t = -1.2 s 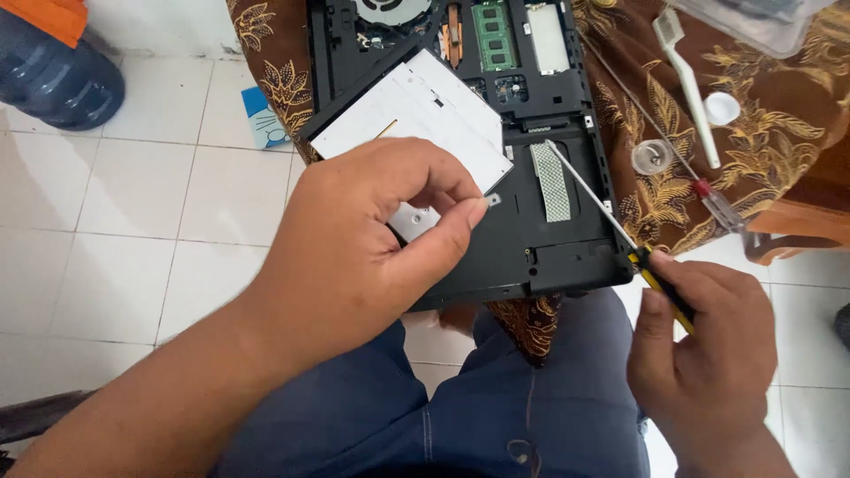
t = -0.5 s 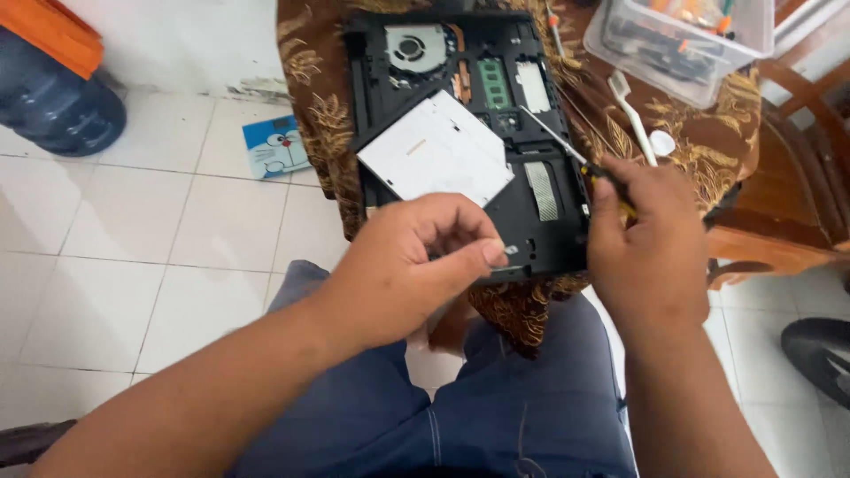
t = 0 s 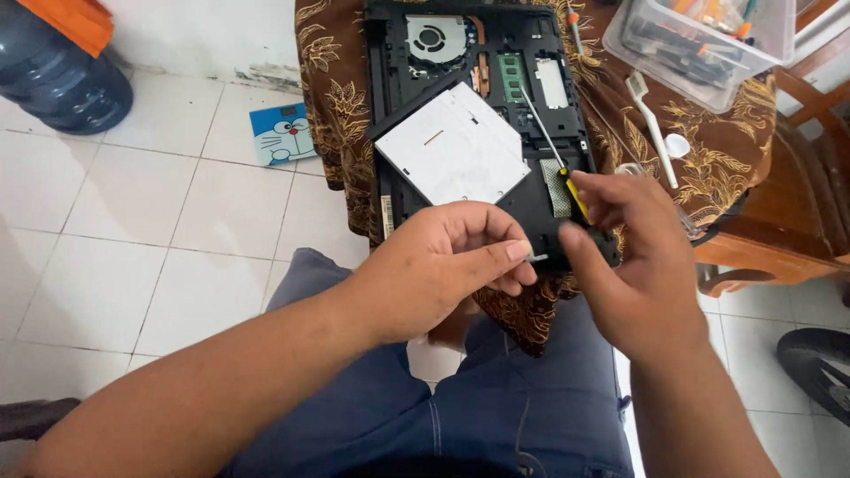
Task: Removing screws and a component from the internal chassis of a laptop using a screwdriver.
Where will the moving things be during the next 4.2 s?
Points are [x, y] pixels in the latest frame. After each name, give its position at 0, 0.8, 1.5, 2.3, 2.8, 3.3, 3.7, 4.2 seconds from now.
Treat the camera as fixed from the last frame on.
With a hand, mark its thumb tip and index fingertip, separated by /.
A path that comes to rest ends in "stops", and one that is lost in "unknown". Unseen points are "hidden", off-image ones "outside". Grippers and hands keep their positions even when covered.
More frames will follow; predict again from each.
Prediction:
silver laptop optical drive: [450, 147] [450, 147] [450, 134] [442, 78] [337, 46] [540, 347] [575, 407] [576, 414]
small metal bracket: [535, 258] [622, 240] [644, 238] [643, 208] [663, 232] [704, 358] [669, 369] [626, 382]
left hand: [524, 246]/[527, 259] [492, 252]/[465, 159] [462, 187]/[472, 161] [407, 88]/[406, 74] outside [525, 369]/[502, 322] [564, 450]/[534, 381] [565, 449]/[534, 384]
right hand: [569, 229]/[574, 185] [610, 246]/[631, 251] [628, 237]/[674, 248] [649, 219]/[662, 188] [673, 237]/[673, 223] [730, 349]/[733, 342] [640, 378]/[684, 338] [647, 365]/[689, 284]

